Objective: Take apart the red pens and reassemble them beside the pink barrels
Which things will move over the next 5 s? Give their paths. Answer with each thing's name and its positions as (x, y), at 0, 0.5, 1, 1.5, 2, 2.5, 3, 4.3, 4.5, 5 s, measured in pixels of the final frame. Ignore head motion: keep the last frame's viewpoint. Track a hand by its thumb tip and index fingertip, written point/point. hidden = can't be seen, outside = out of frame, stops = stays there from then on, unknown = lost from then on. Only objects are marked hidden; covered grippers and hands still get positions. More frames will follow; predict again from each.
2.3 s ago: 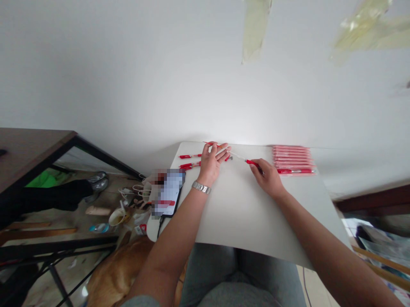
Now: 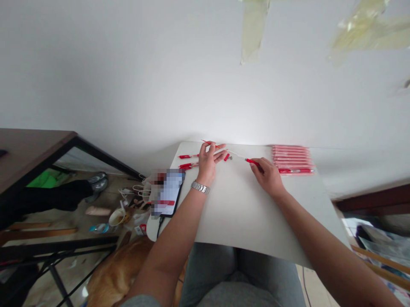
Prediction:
red ink refill: (212, 144) (220, 147) (235, 153) (246, 148) (249, 147) (249, 147) (248, 146) (237, 158) stops
silver pen tip cone: (231, 159) (231, 159) (231, 159) (231, 159) (231, 159) (231, 159) (231, 158) (223, 147) (224, 149) (226, 149)
left hand: (215, 142)/(214, 146) (225, 146)/(224, 149) (231, 151)/(232, 147) (223, 151)/(225, 149) (230, 160)/(232, 156) (229, 158)/(232, 158) (228, 157)/(230, 159) (220, 145)/(220, 145) (221, 145)/(222, 145) (224, 146)/(224, 145)

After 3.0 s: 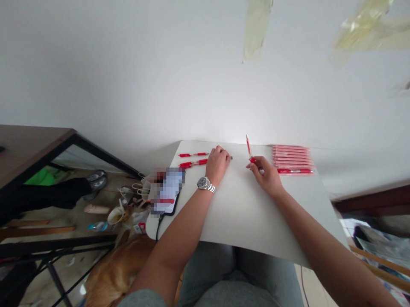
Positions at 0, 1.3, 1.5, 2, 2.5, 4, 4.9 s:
clear pen barrel with red clip: (251, 157) (245, 164) (244, 163) (245, 163) (245, 163) (248, 160) (249, 160)
red ink refill: (249, 146) (237, 157) (235, 157) (236, 156) (236, 156) (240, 151) (241, 151)
silver pen tip cone: (231, 158) (223, 146) (225, 148) (227, 148) (227, 148) (233, 142) (234, 142)
left hand: (228, 156)/(230, 159) (221, 144)/(221, 144) (222, 144)/(222, 145) (224, 146)/(225, 145) (224, 146)/(224, 145) (229, 150)/(230, 150) (233, 156)/(234, 154)

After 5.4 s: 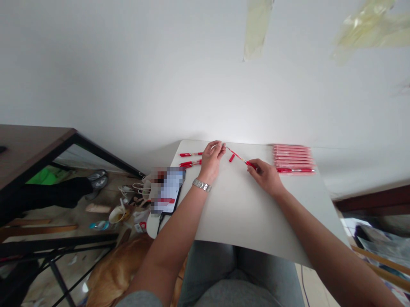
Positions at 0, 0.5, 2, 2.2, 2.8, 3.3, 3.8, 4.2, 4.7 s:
clear pen barrel with red clip: (245, 162) (245, 161) (246, 159) (247, 159) (246, 160) (249, 157) (254, 155) stops
red ink refill: (236, 154) (236, 154) (239, 154) (239, 154) (238, 154) (242, 147) (250, 143) stops
silver pen tip cone: (226, 147) (228, 147) (232, 149) (231, 149) (229, 146) (221, 146) (234, 158) (234, 159) hidden
left hand: (222, 144)/(220, 143) (226, 145)/(224, 144) (230, 149)/(231, 148) (230, 148)/(229, 147) (225, 146)/(225, 144) (223, 145)/(220, 144) (234, 160)/(238, 158) stops
right hand: (249, 168)/(248, 166) (249, 167)/(248, 165) (252, 165)/(249, 164) (251, 164)/(249, 163) (251, 165)/(249, 164) (253, 164)/(251, 162) (255, 162)/(254, 160) stops

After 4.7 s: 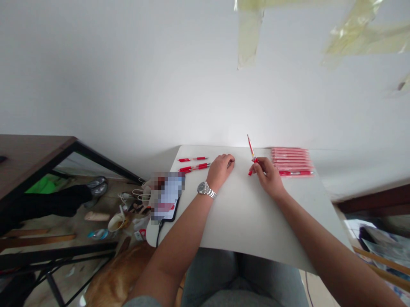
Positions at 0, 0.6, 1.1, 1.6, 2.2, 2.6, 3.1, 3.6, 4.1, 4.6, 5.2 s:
clear pen barrel with red clip: (254, 158) (255, 157) (257, 156) (256, 156) (247, 164) (246, 165) (246, 165) (247, 165) (249, 160) (245, 165) (245, 166)
red ink refill: (250, 146) (252, 146) (254, 145) (254, 146) (239, 157) (238, 158) (239, 159) (242, 159) (246, 152) (239, 158) (239, 160)
red rubber pen grip: (250, 172) (250, 172) (250, 172) (244, 166) (223, 150) (223, 149) (229, 151) (237, 155) (245, 150) (237, 155) (235, 157)
silver pen tip cone: hidden hidden hidden hidden (233, 163) (233, 163) (233, 163) (233, 163) (234, 162) (227, 148) (230, 153)
left hand: (233, 163)/(236, 163) (243, 167)/(246, 162) (252, 176)/(252, 175) (241, 170)/(248, 161) (222, 150)/(220, 146) (223, 149)/(220, 143) (230, 153)/(227, 145) (239, 158)/(234, 148) (234, 164)/(236, 161) (226, 150)/(223, 148) (230, 152)/(228, 149)
right hand: (255, 165)/(254, 163) (255, 165)/(254, 163) (258, 164)/(256, 163) (257, 164)/(256, 162) (250, 170)/(249, 169) (249, 170)/(248, 170) (249, 170)/(248, 170) (249, 170)/(248, 169) (252, 168)/(250, 166) (248, 170)/(247, 170) (248, 171)/(247, 171)

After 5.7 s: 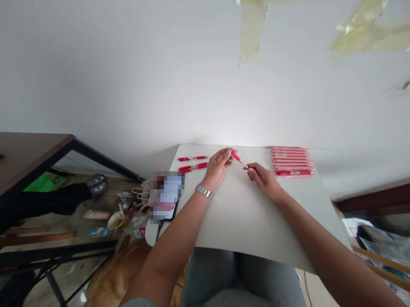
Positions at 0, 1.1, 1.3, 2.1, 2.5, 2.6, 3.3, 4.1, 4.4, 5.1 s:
left hand: (231, 152)/(232, 150) (232, 152)/(232, 152) (231, 153)/(232, 152) (231, 153)/(231, 153) (231, 153)/(232, 152) (232, 153)/(233, 151) (232, 154)/(235, 152) (233, 155)/(234, 153) (235, 156)/(238, 154) (237, 157)/(241, 156)
right hand: (249, 170)/(245, 171) (250, 168)/(247, 172) (251, 167)/(248, 170) (252, 167)/(252, 164) (253, 166)/(247, 169) (254, 165)/(246, 171) stops

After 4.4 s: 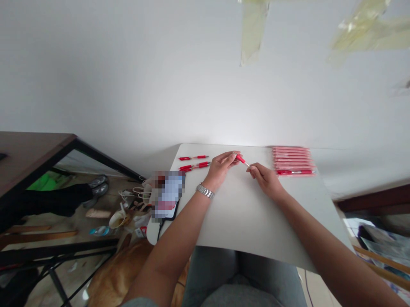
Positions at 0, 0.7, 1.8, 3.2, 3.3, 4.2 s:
clear pen barrel with red clip: (248, 165) (249, 165) (248, 163) (234, 161) (233, 162) (236, 160)
red ink refill: (244, 162) (246, 162) (243, 160) (230, 156) stops
red rubber pen grip: (240, 159) (243, 160) (239, 157) (225, 151) stops
silver pen tip cone: (236, 155) (238, 156) (234, 154) (220, 147) stops
left hand: (236, 155)/(239, 153) (238, 156)/(242, 155) (233, 153)/(236, 151) (220, 146)/(222, 145) stops
right hand: (252, 168)/(248, 172) (252, 167)/(250, 171) (253, 166)/(250, 171) (248, 175)/(240, 166) (246, 177)/(238, 170) (247, 174)/(243, 166)

